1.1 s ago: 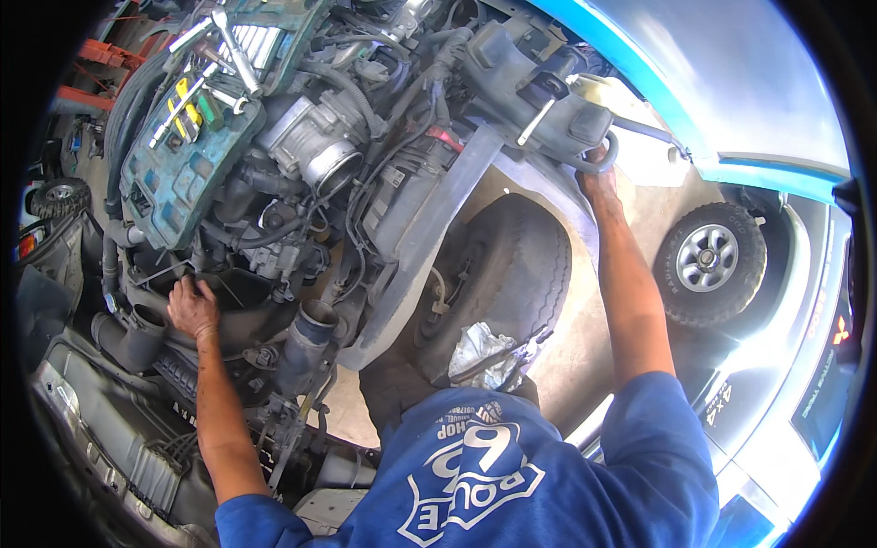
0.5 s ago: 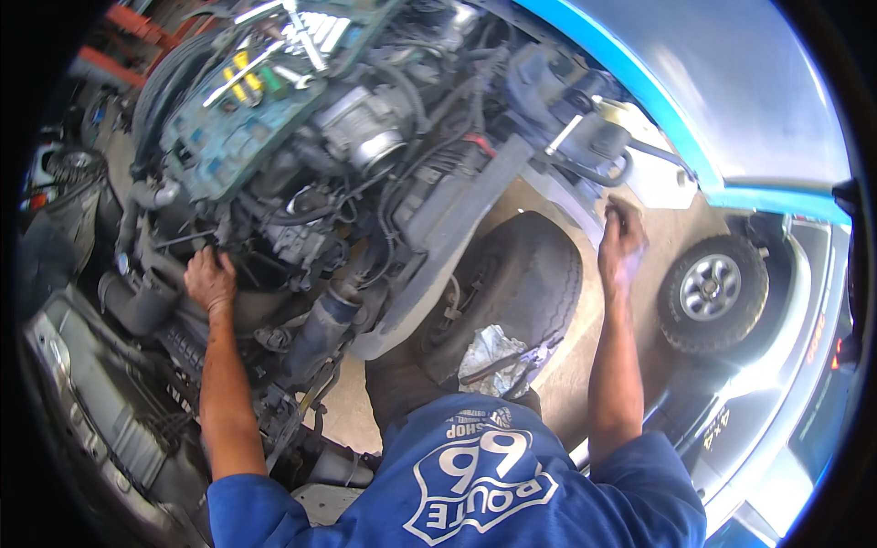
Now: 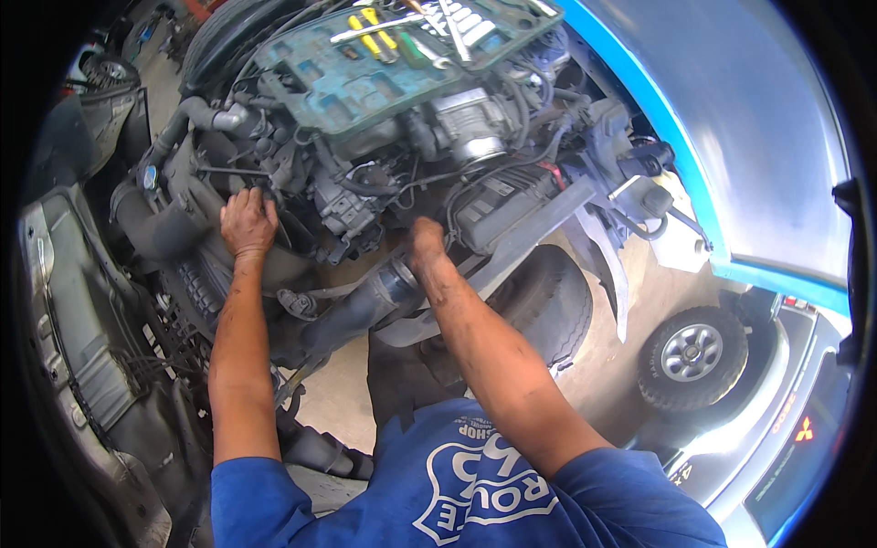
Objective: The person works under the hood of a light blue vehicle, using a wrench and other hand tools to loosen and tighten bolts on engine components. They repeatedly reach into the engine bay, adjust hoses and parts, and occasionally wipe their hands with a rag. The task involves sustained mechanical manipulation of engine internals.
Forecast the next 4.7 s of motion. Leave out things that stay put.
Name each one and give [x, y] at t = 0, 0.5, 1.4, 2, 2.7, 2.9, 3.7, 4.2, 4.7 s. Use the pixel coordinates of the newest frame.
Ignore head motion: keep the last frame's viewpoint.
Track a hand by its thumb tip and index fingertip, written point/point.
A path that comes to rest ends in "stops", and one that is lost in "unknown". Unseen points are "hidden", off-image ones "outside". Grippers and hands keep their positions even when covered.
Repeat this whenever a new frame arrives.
left hand: [267, 199]/[259, 196] [268, 203]/[263, 199] [258, 210]/[253, 203] [258, 212]/[250, 208] [258, 209]/[253, 202] [259, 206]/[249, 198] [242, 206]/[232, 196] stops
right hand: [409, 218]/[403, 218] [427, 189]/[414, 184] [398, 196]/[389, 191] [397, 203]/[389, 198] [401, 206]/[397, 199] [404, 207]/[397, 203] [383, 191]/[380, 187] [391, 188]/[386, 184] [392, 188]/[387, 183]

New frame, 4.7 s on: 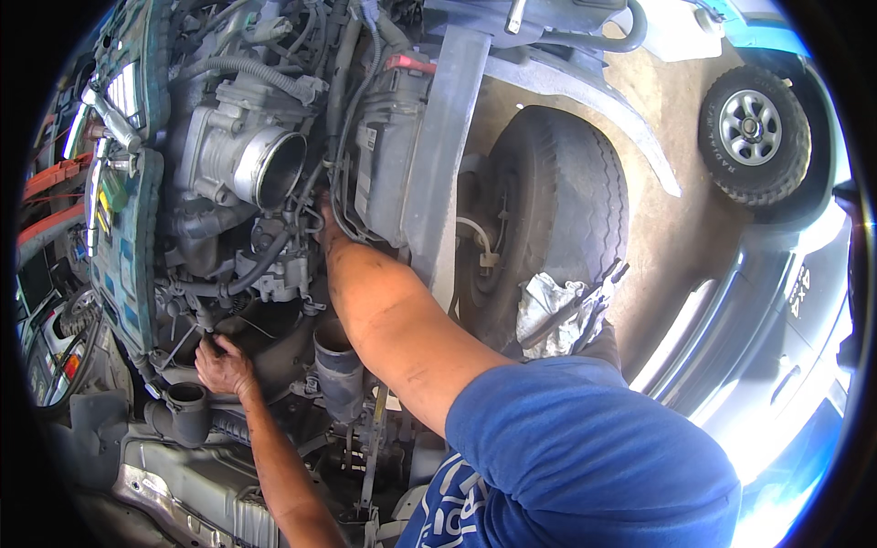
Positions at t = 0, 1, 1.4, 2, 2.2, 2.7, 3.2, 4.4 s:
small silver cylindrical engine part: hidden [347, 254] [325, 248] [524, 264] [577, 279] [682, 270] [649, 275] [687, 321]
left hand: [215, 334]/[205, 337] [225, 323]/[220, 326] [223, 316]/[217, 318] [222, 313]/[214, 311] [221, 313]/[211, 310] [545, 360]/[546, 343] [536, 344]/[523, 329] [520, 350]/[526, 337]
right hand: [322, 187]/[317, 185] [319, 236]/[328, 241] [306, 218]/[307, 243] [538, 236]/[507, 252] [594, 262]/[568, 266] [691, 254]/[680, 260] [661, 260]/[644, 266] [689, 317]/[688, 316]

